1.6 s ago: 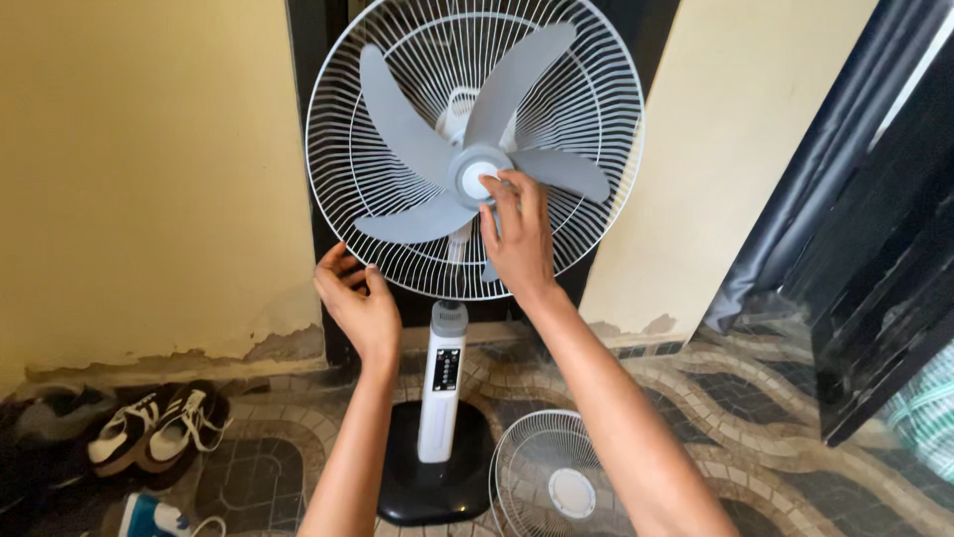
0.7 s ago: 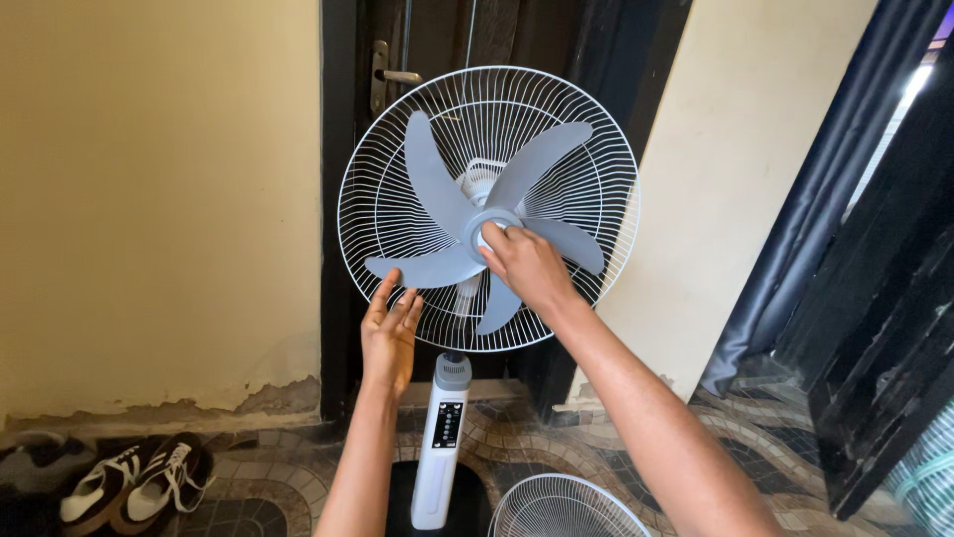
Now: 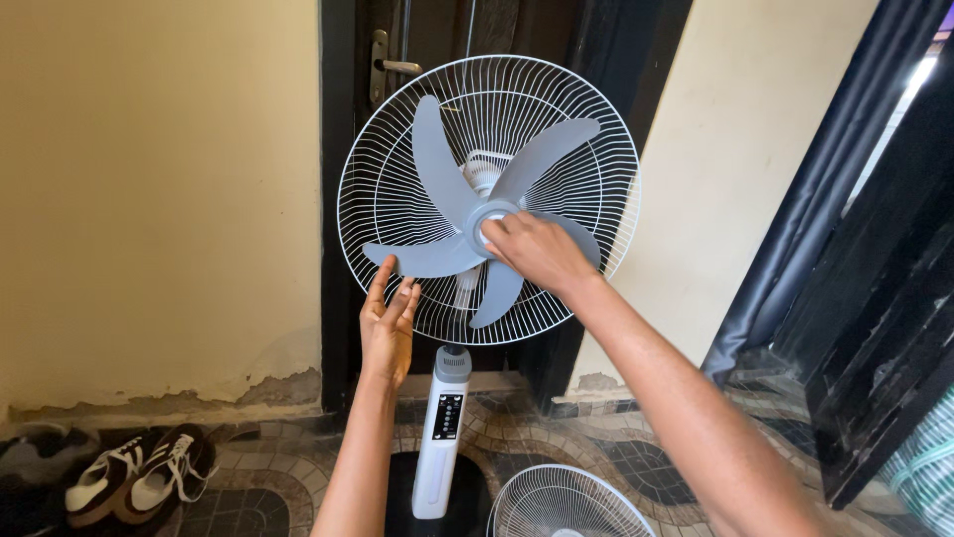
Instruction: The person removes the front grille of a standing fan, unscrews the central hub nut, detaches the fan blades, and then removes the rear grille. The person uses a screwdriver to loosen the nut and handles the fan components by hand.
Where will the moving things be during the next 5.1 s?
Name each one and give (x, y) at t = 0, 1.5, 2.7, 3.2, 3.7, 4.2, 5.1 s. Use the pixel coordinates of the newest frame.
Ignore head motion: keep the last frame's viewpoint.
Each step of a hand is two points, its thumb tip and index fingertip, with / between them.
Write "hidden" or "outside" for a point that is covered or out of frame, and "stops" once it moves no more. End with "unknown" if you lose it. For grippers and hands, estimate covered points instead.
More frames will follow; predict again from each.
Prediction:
left hand: (408, 289)/(391, 261) (450, 231)/(434, 201) (436, 301)/(428, 261) (434, 300)/(437, 253) (460, 265)/(446, 254) (447, 254)/(456, 215) (448, 277)/(450, 228)

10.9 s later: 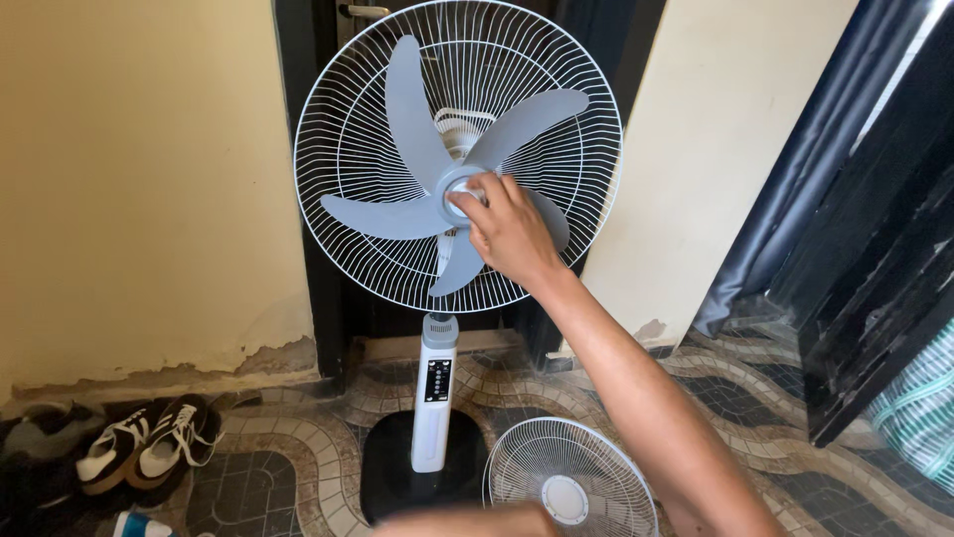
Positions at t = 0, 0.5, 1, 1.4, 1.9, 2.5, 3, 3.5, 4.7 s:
right hand: (472, 222)/(456, 193) (474, 223)/(462, 199) (476, 222)/(468, 202) (469, 220)/(473, 193) (468, 210)/(475, 185) (472, 223)/(469, 199) stops

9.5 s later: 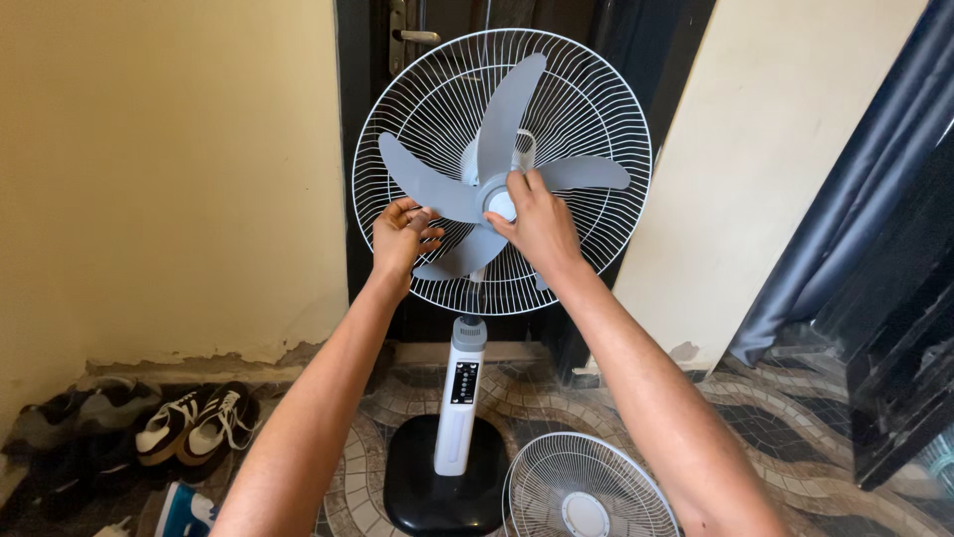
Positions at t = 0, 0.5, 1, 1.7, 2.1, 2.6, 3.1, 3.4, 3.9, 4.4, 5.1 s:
white round hub nut: (501, 207) (501, 209) (503, 211) (503, 211) (506, 209) (477, 331) (464, 465) (463, 475) (478, 493) (474, 519) (460, 500)
left hand: (427, 211)/(425, 205) (427, 212)/(422, 205) (427, 213)/(425, 209) (428, 217)/(425, 211) (431, 243)/(422, 229) (440, 368)/(444, 358) (430, 497)/(433, 485) (414, 517)/(417, 502) (411, 516)/(415, 502) (406, 516)/(409, 503) (407, 506)/(408, 501)
right hand: (489, 217)/(511, 191) (492, 222)/(508, 199) (488, 229)/(503, 201) (489, 210)/(522, 202) (494, 218)/(519, 202) (478, 327)/(494, 316) (478, 469)/(480, 451) (482, 483)/(480, 453) (481, 503)/(485, 486) (480, 530)/(482, 510) (472, 490)/(470, 471)

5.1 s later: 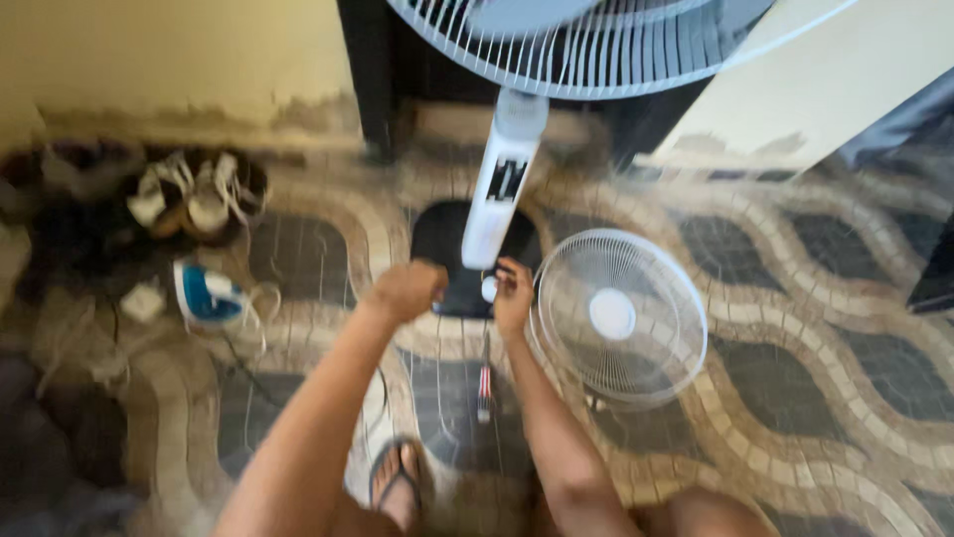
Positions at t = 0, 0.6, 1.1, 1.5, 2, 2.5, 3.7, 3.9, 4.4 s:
grey five-blade fan propeller: (596, 4) (596, 4) outside outside outside outside outside stops
left hand: (439, 294)/(439, 289) (484, 237)/(494, 224) outside outside outside outside outside outside outside
right hand: (502, 279)/(502, 262) (571, 53)/(557, 22) outside outside outside outside outside outside outside

